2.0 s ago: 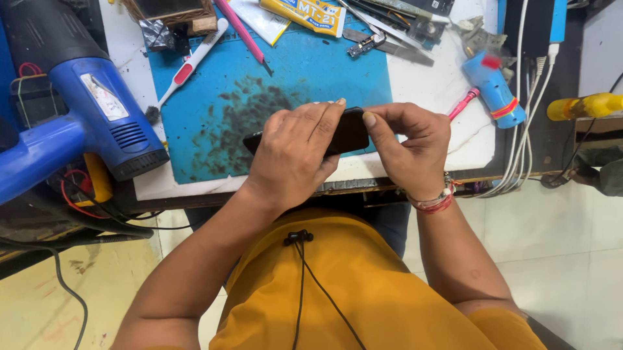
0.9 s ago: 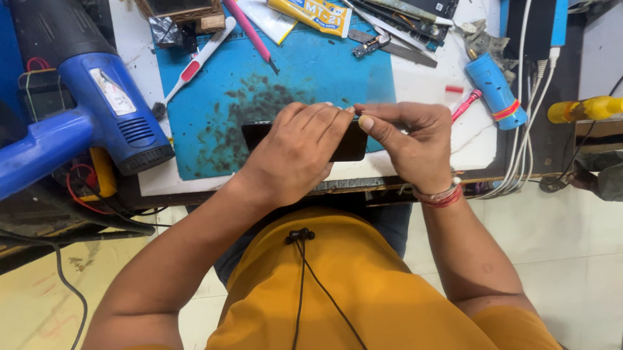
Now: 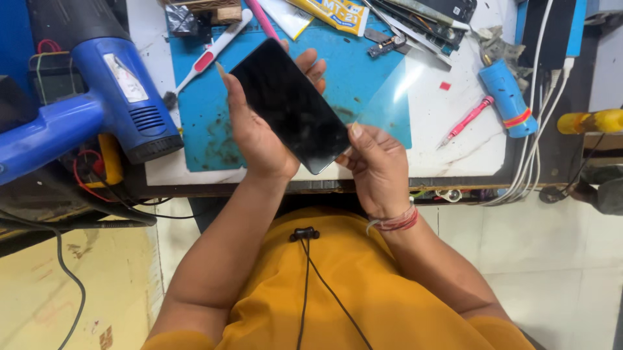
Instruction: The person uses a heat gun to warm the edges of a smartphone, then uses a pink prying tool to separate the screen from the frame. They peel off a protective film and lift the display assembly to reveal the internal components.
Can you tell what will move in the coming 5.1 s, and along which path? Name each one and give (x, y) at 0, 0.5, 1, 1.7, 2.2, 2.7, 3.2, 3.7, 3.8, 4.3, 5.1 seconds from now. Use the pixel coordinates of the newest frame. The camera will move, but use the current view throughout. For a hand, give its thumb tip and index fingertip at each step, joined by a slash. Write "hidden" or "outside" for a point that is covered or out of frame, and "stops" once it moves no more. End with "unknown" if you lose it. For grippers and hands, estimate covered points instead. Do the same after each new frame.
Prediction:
black smartphone: (289, 105) (306, 122) (311, 131) (313, 140) (315, 139) (318, 142) (304, 134) (304, 130) (305, 129) (305, 127) (296, 120)
clear plastic film with red tab: (394, 105) (402, 122) (397, 118) (388, 98) (390, 102) (392, 77) (375, 112) (386, 137) (391, 143) (376, 171) (378, 160)
left hand: (221, 81)/(277, 46) (239, 85)/(296, 55) (252, 94)/(311, 68) (261, 100)/(312, 75) (266, 100)/(315, 81) (273, 100)/(317, 82) (253, 92)/(297, 70) (248, 92)/(289, 66) (248, 93)/(289, 66) (250, 89)/(292, 63) (235, 102)/(263, 64)
right hand: (360, 129)/(351, 131) (351, 140)/(349, 141) (349, 129)/(346, 131) (345, 119)/(339, 122) (345, 127)/(344, 133) (344, 100)/(340, 107) (343, 140)/(342, 151) (356, 171)/(355, 181) (356, 172)/(353, 182) (331, 191)/(327, 194) (335, 178)/(332, 185)

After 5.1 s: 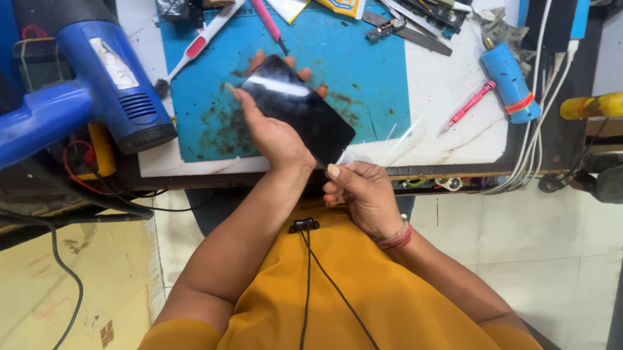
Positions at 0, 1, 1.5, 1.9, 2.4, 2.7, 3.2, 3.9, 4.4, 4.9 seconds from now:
black smartphone: (297, 110) (308, 119) (299, 114) (301, 114) (305, 117) (318, 120) (326, 122) (336, 124) (313, 116) (301, 156)
clear plastic film with red tab: (380, 151) (373, 141) (357, 163) (341, 175) (364, 148) (376, 130) (338, 168) (320, 177) (352, 156) (351, 132)
left hand: (234, 91)/(262, 52) (244, 86)/(286, 52) (231, 87)/(272, 48) (234, 102)/(268, 57) (231, 127)/(260, 69) (264, 148)/(265, 77) (289, 150)/(280, 86) (304, 151)/(290, 90) (271, 145)/(263, 71) (229, 120)/(283, 75)
right hand: (337, 169)/(333, 176) (336, 184)/(335, 189) (330, 181)/(323, 188) (321, 177)/(314, 187) (358, 157)/(344, 169) (368, 147)/(359, 160) (333, 152)/(323, 163) (331, 155)/(318, 168) (353, 152)/(341, 167) (353, 156)/(345, 158)

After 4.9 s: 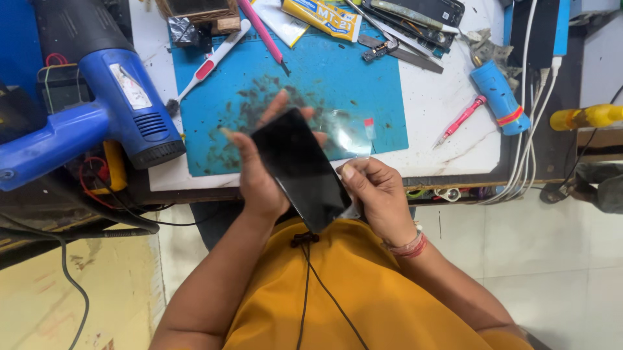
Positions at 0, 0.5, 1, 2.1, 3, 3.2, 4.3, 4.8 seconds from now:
black smartphone: (301, 169) (322, 191) (326, 197) (314, 189) (315, 171) (318, 166) (329, 179) (328, 183)
clear plastic film with red tab: (349, 146) (373, 146) (379, 142) (386, 97) (379, 103) (379, 103) hidden hidden
left hand: (233, 136)/(284, 94) (272, 136)/(321, 128) (282, 144)/(328, 140) (259, 130)/(302, 120) (245, 105)/(303, 94) (241, 99)/(303, 86) (267, 108)/(326, 104) (269, 110)/(339, 109)
right hand: (351, 169)/(343, 171) (355, 161)/(352, 161) (366, 151)/(363, 155) (418, 113)/(389, 111) (414, 109)/(413, 90) (412, 110)/(411, 93) (389, 122)/(402, 88) (373, 97)/(370, 89)

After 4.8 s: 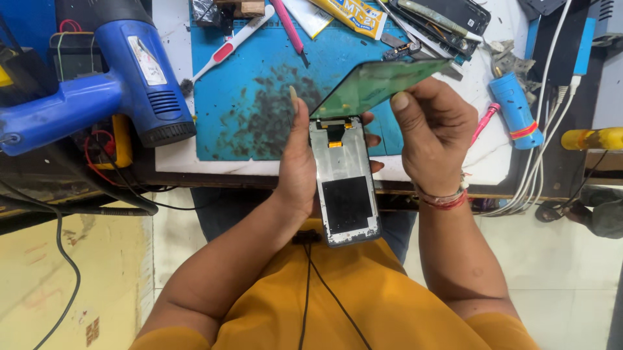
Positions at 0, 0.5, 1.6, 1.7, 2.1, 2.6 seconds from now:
left hand: (292, 102)/(361, 107) (290, 107)/(369, 108) (294, 106)/(372, 109) (293, 106)/(373, 110) stops
right hand: (399, 98)/(397, 90) (411, 78)/(405, 71) (411, 56)/(402, 54) (410, 55)/(401, 53) (411, 55)/(400, 52) (407, 52)/(395, 42)

